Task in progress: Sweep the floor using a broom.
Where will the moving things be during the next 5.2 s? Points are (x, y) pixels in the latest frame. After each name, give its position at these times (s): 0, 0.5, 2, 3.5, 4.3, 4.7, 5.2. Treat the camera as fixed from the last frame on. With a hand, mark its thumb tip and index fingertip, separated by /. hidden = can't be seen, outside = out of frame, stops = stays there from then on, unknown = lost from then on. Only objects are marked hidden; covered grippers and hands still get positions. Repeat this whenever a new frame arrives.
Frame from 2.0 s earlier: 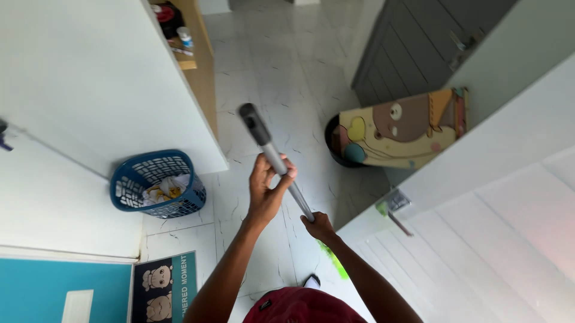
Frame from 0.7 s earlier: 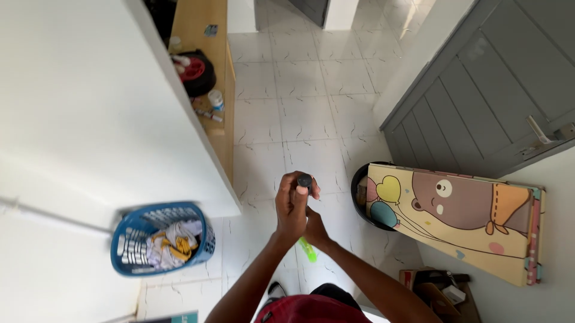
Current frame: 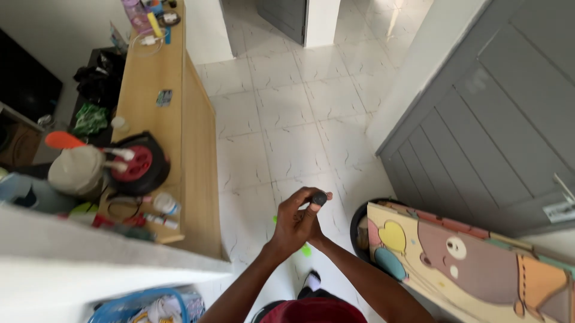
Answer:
green broom with grey handle: (305, 218) (311, 142) (326, 18) outside outside outside outside
left hand: (318, 201)/(324, 195) (304, 106)/(318, 103) outside outside outside outside outside
right hand: (290, 215)/(292, 212) (300, 153)/(302, 149) (319, 38)/(321, 39) outside outside outside outside

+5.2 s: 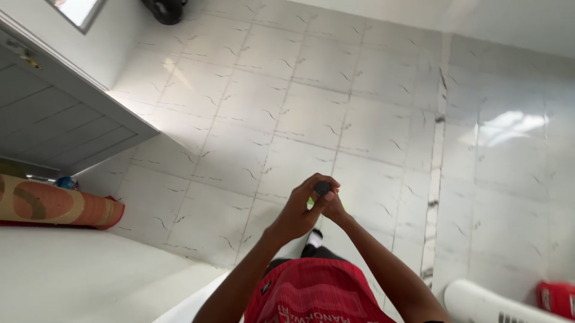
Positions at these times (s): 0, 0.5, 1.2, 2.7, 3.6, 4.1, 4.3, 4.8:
green broom with grey handle: (321, 194) (284, 123) (230, 35) outside outside outside outside (201, 6)
left hand: (332, 193)/(335, 187) (275, 97)/(276, 94) outside outside outside outside outside outside
right hand: (310, 192)/(313, 191) (281, 137)/(286, 137) (242, 71)/(247, 69) outside outside/(84, 0) (122, 23)/(116, 30) (151, 30)/(151, 31) (215, 44)/(214, 43)

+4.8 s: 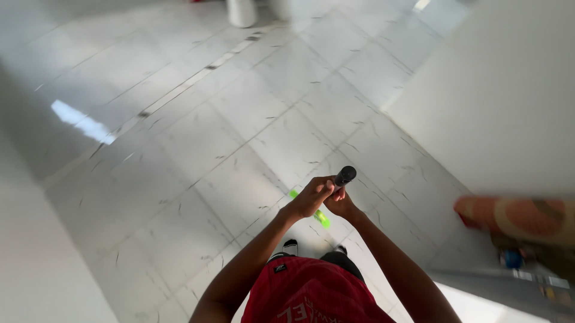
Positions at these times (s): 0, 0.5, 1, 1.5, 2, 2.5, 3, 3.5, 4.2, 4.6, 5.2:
green broom with grey handle: (329, 191) (297, 183) (283, 190) (274, 200) (282, 205) (287, 203) (298, 190) (323, 163) (315, 117) (288, 75) (321, 5)
left hand: (335, 183)/(339, 198) (310, 177)/(309, 178) (282, 171)/(280, 187) (277, 183)/(278, 185) (284, 190)/(283, 191) (287, 190)/(286, 194) (302, 185)/(299, 192) (339, 161)/(337, 163) (318, 134)/(316, 129) (291, 104)/(293, 99) (319, 44)/(319, 40)
right hand: (323, 195)/(325, 196) (286, 191)/(289, 188) (282, 160)/(276, 165) (254, 192)/(274, 199) (259, 202)/(278, 208) (264, 197)/(283, 204) (288, 182)/(301, 193) (332, 148)/(342, 158) (335, 85)/(349, 94) (295, 40)/(309, 47) outside

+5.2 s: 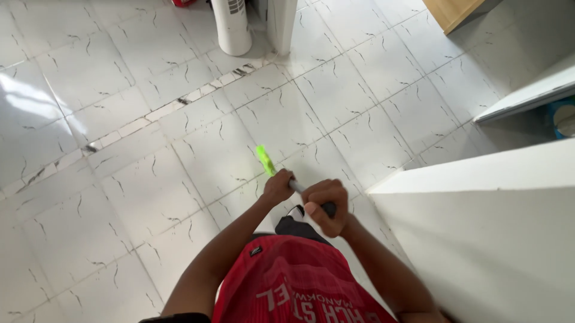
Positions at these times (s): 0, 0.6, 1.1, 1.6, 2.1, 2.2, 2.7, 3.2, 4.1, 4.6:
green broom with grey handle: (293, 185) (350, 67) (376, 0) outside outside outside outside outside outside outside
left hand: (294, 185)/(294, 180) (342, 94)/(344, 90) (363, 43)/(363, 40) outside outside outside outside outside outside outside
right hand: (309, 204)/(323, 214) (384, 29)/(395, 43) outside outside outside outside outside outside outside outside

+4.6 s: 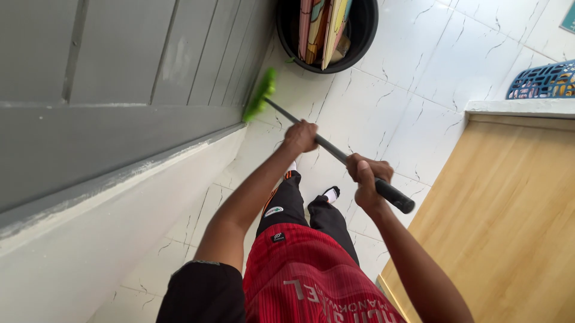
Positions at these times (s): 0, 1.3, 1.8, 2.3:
green broom with grey handle: (317, 139) (328, 136) (312, 149) (288, 188)
left hand: (315, 145)/(311, 136) (327, 140)/(324, 135) (308, 146)/(308, 142) (296, 176)/(291, 171)
right hand: (364, 160)/(362, 181) (336, 148)/(349, 166) (333, 157)/(342, 179) (268, 219)/(291, 225)

